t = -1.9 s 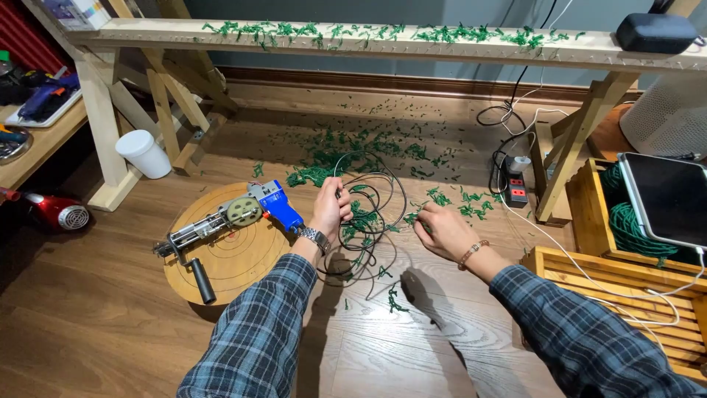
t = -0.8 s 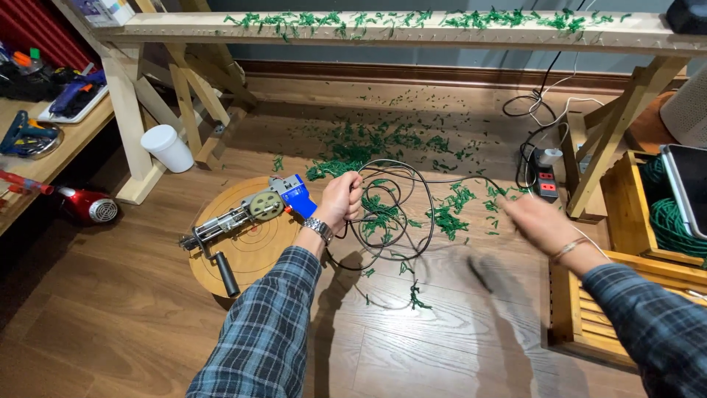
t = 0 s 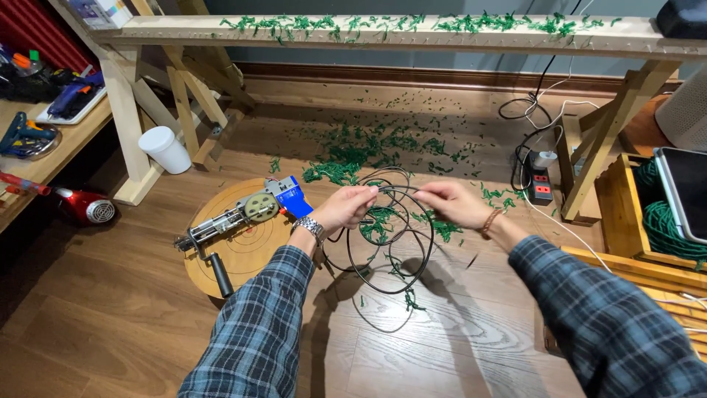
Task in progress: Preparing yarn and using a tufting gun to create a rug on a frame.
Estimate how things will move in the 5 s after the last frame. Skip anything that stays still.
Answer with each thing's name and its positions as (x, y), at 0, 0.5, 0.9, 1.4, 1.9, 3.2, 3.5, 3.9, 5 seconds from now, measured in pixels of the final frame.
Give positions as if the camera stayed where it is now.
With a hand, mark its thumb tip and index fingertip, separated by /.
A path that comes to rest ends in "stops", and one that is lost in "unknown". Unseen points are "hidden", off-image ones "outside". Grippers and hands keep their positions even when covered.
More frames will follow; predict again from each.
black power cable: (382, 234) (370, 209) (381, 218) (395, 229) (397, 227) (395, 240) (397, 240) (404, 228) (387, 213)
left hand: (376, 189)/(370, 206) (313, 168)/(318, 176) (339, 169)/(342, 170) (387, 195)/(377, 208) (370, 186)/(363, 204) (390, 201)/(385, 227) (390, 194)/(381, 214) (370, 185)/(361, 207) (345, 163)/(328, 187)
right hand: (416, 196)/(411, 201) (535, 199)/(555, 215) (458, 249)/(456, 244) (392, 220)/(391, 177) (428, 195)/(432, 199) (414, 210)/(415, 220) (401, 211)/(414, 222) (434, 215)/(433, 215) (507, 202)/(512, 205)

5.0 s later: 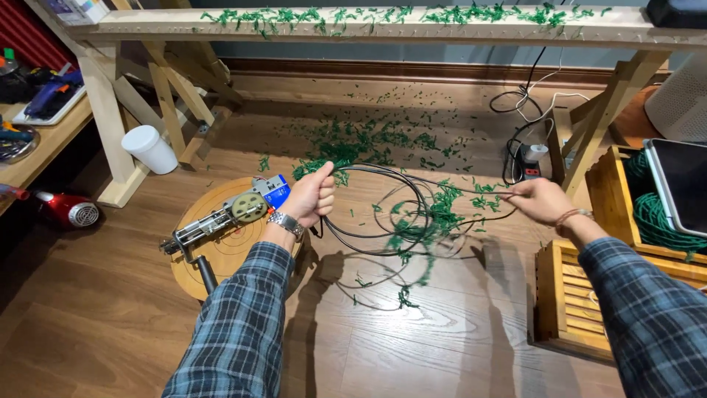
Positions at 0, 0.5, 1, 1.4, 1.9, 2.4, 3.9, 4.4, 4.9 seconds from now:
black power cable: (378, 210) (359, 174) (401, 230) (391, 220) (395, 217) (396, 213) (386, 228) (385, 224) (388, 240)
left hand: (334, 161)/(316, 186) (303, 157)/(312, 171) (381, 192)/(380, 205) (365, 183)/(353, 201) (353, 177)/(354, 192) (356, 170)/(345, 188) (370, 187)/(358, 203) (353, 176)/(334, 194) (363, 184)/(344, 200)
right hand: (499, 197)/(504, 200) (492, 228)/(488, 217) (400, 216)/(401, 198) (407, 195)/(408, 187) (429, 193)/(436, 205) (432, 190)/(433, 200) (409, 211)/(417, 200) (461, 243)/(443, 202) (387, 210)/(374, 191)

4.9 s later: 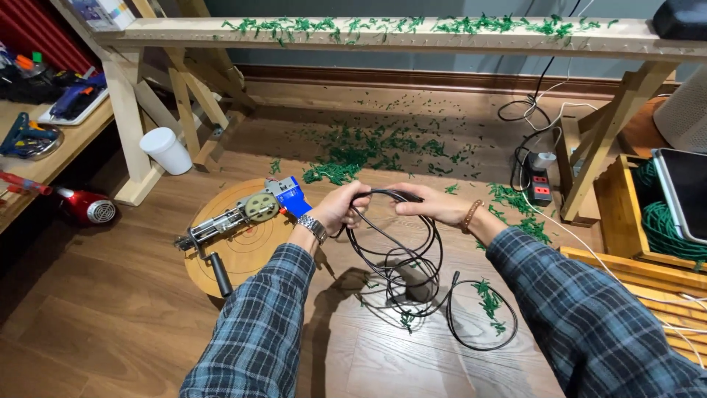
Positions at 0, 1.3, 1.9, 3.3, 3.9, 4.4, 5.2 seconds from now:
black power cable: (395, 241) (407, 227) (417, 243) (393, 218) (362, 172) (395, 205) (411, 210)
left hand: (372, 186)/(354, 201) (372, 188)/(361, 201) (391, 201)/(379, 216) (357, 170)/(343, 190) (308, 161)/(323, 173) (371, 172)/(374, 187) (375, 181)/(356, 198)
right hand: (395, 211)/(383, 193) (428, 189)/(429, 200) (415, 198)/(443, 219) (488, 212)/(488, 212) (477, 220)/(479, 233) (397, 229)/(395, 225) (433, 185)/(452, 195)

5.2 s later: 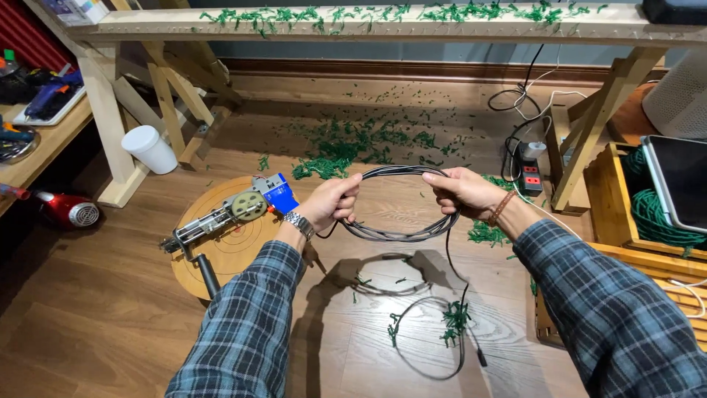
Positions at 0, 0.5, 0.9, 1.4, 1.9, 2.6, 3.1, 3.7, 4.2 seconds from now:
black power cable: (400, 205) (385, 206) (347, 167) (349, 163) (342, 158) (397, 229) (411, 217) (351, 178) (387, 204)
left hand: (363, 176)/(344, 193) (347, 163)/(334, 188) (291, 146)/(293, 177) (300, 140)/(304, 170) (293, 146)/(304, 172) (387, 184)/(365, 207) (375, 173)/(363, 199) (290, 145)/(290, 178) (347, 155)/(332, 185)
right hand: (422, 178)/(441, 188) (447, 216)/(444, 209) (526, 202)/(522, 205) (459, 209)/(460, 216) (453, 207)/(451, 206) (405, 210)/(400, 195) (430, 198)/(453, 204) (531, 205)/(532, 214) (424, 192)/(417, 196)

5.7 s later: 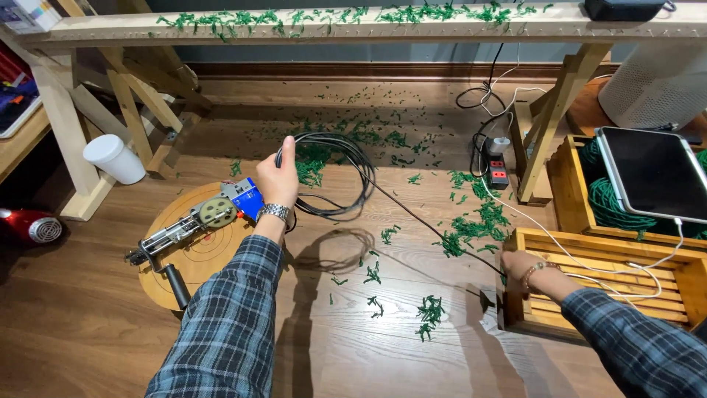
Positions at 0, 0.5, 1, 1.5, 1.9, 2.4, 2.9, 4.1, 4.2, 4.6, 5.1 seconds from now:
black power cable: (329, 177) (333, 172) (333, 165) (360, 177) (366, 187) (358, 193) (353, 221) (367, 205) (361, 201) (352, 183) (365, 197)
left hand: (292, 141)/(292, 175) (287, 136)/(288, 170) (274, 137)/(275, 174) (308, 140)/(311, 167) (321, 147)/(321, 173) (334, 154)/(332, 180) (343, 171)/(343, 198) (337, 166)/(335, 189) (324, 155)/(325, 181) (297, 151)/(308, 179) (324, 172)/(339, 185)
right hand: (508, 281)/(512, 277) (411, 295)/(411, 289) (368, 220)/(362, 219) (348, 210)/(342, 201) (338, 229)/(330, 227) (319, 197)/(323, 176) (331, 185)/(324, 180) (374, 179)/(375, 176) (371, 191)/(370, 176) (388, 159)/(404, 187) (396, 158)/(416, 188)

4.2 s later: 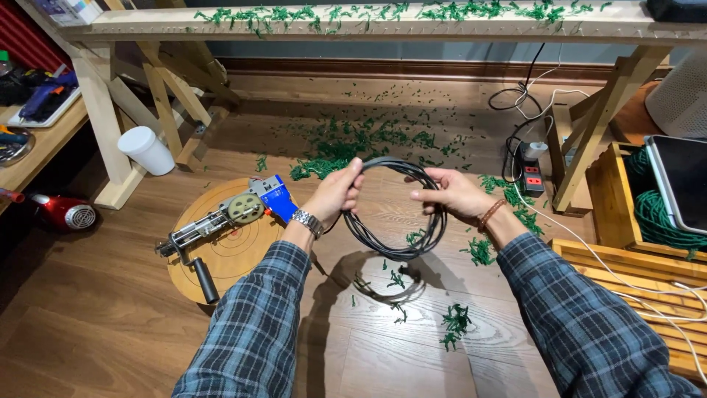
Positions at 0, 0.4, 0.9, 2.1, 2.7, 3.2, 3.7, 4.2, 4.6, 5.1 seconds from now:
black power cable: (394, 208) (386, 189) (398, 204) (396, 226) (395, 220) (392, 213) (393, 216) stops
left hand: (358, 158)/(358, 185) (330, 153)/(340, 182) (357, 176)/(371, 189) (382, 181)/(390, 188) (382, 175)/(389, 182) (381, 173)/(385, 189) (389, 181)/(385, 198) (388, 181)/(386, 194) (381, 175)/(386, 186) (377, 164)/(388, 206)
right hand: (406, 198)/(404, 182) (424, 165)/(440, 195) (434, 165)/(454, 196) (394, 199)/(392, 170) (400, 196)/(398, 175) (405, 194)/(400, 174) (406, 200)/(408, 182) (410, 204)/(415, 189) (410, 184)/(405, 178) (402, 196)/(403, 170)

